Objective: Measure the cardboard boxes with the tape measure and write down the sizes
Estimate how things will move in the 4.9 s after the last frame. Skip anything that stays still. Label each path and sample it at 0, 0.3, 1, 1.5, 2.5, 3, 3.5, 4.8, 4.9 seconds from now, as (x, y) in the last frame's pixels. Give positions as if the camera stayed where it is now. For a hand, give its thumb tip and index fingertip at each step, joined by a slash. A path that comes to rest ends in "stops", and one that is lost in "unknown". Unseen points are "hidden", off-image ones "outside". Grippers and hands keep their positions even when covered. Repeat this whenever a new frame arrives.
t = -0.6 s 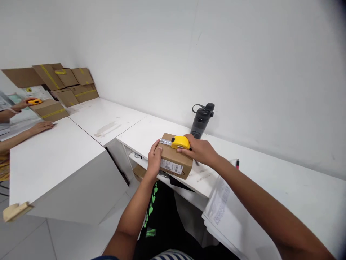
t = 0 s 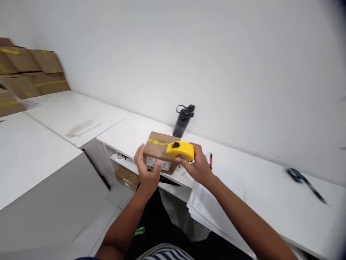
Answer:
yellow tape measure: (181, 150) (203, 182) (216, 171) (217, 171) (217, 172) (217, 172) (217, 171) (210, 179) (204, 180)
red and black pen: (211, 161) (211, 161) (222, 155) (233, 159) (230, 159) (231, 158) (231, 158) (216, 164) (216, 164)
left hand: (161, 160)/(147, 146) (206, 181)/(207, 176) (225, 169)/(217, 169) (227, 171)/(218, 170) (226, 170)/(218, 169) (226, 171)/(217, 170) (227, 172)/(217, 170) (218, 191)/(205, 178) (214, 190)/(199, 175)
right hand: (174, 158)/(181, 145) (234, 195)/(207, 184) (225, 151)/(221, 150) (221, 151)/(218, 156) (216, 153)/(215, 158) (217, 153)/(216, 158) (218, 152)/(217, 158) (222, 164)/(224, 152) unknown

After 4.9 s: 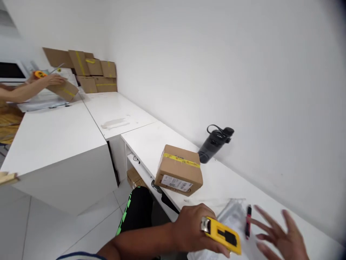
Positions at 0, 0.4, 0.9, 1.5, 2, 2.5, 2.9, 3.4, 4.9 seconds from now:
yellow tape measure: (222, 234) (198, 202) (230, 164) (225, 164) (232, 185) (187, 185) (187, 183) (210, 175) (220, 169)
left hand: outside/(217, 223) (175, 194)/(183, 199) (166, 153)/(154, 160) (178, 155)/(171, 160) (190, 138)/(185, 141) (192, 146)/(185, 147) (195, 149)/(188, 151) (197, 148)/(186, 153) (177, 150)/(171, 155)

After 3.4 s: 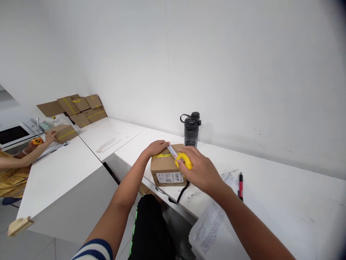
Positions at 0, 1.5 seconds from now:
yellow tape measure: (184, 162) (184, 154)
left hand: (171, 143)/(166, 150) (158, 151)/(156, 157)
right hand: (181, 161)/(177, 153) (182, 157)/(183, 137)

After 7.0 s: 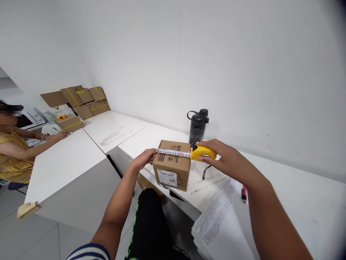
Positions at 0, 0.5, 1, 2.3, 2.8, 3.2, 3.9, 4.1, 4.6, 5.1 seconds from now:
yellow tape measure: (203, 152) (210, 154) (210, 155) (210, 155) (204, 154) (204, 153) (197, 150) (214, 194) (224, 207) (229, 192)
red and black pen: (244, 193) (244, 193) (244, 193) (244, 193) (244, 193) (244, 193) (244, 193) (244, 193) (244, 193) (252, 167)
right hand: (201, 155)/(196, 145) (208, 156)/(204, 145) (208, 158)/(205, 151) (209, 158)/(205, 151) (203, 157)/(198, 145) (202, 157)/(198, 144) (196, 159)/(193, 145) (210, 200)/(216, 183) (253, 191)/(245, 182) (250, 170)/(247, 171)

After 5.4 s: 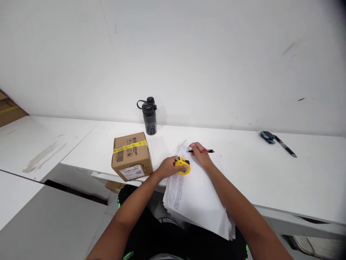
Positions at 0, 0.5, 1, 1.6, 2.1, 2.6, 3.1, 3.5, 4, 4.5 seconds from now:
yellow tape measure: (183, 166) (183, 167) (183, 167) (183, 167) (183, 167) (183, 167) (181, 173) (146, 182) (126, 192) (125, 201)
red and black pen: (202, 151) (200, 150) (201, 151) (201, 150) (203, 150) (204, 151) (181, 160) stops
left hand: (187, 168)/(183, 165) (188, 169)/(184, 165) (188, 169)/(182, 164) (188, 170)/(181, 162) (188, 170)/(181, 162) (189, 170)/(181, 161) (189, 181)/(178, 166) (138, 196)/(138, 172) (109, 208)/(118, 179) (96, 211)/(112, 179)
right hand: (192, 145)/(190, 151) (189, 147)/(190, 153) (190, 147)/(191, 153) (191, 147)/(191, 153) (192, 146)/(193, 153) (192, 146)/(193, 152) (188, 161)/(183, 154) (146, 200)/(146, 166) (130, 203)/(126, 180) (128, 212)/(125, 190)

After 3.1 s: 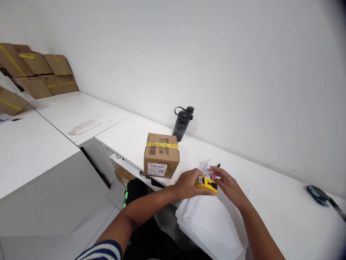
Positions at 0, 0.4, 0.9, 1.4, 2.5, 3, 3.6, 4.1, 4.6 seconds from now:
yellow tape measure: (207, 185) (186, 177) (164, 178) (165, 185) (208, 146) (191, 145) (192, 145) (191, 146) (205, 166)
left hand: (216, 196)/(205, 177) (183, 185)/(180, 166) (153, 185)/(159, 164) (142, 182)/(155, 163) (110, 136)/(116, 135) (137, 141)/(139, 138) (152, 144)/(146, 139) (149, 143)/(146, 142) (145, 146)/(141, 137)
right hand: (216, 177)/(210, 168) (182, 193)/(183, 164) (163, 189)/(162, 168) (162, 196)/(163, 176) (210, 150)/(215, 138) (192, 152)/(199, 137) (191, 151)/(198, 137) (192, 153)/(200, 138) (202, 175)/(211, 161)

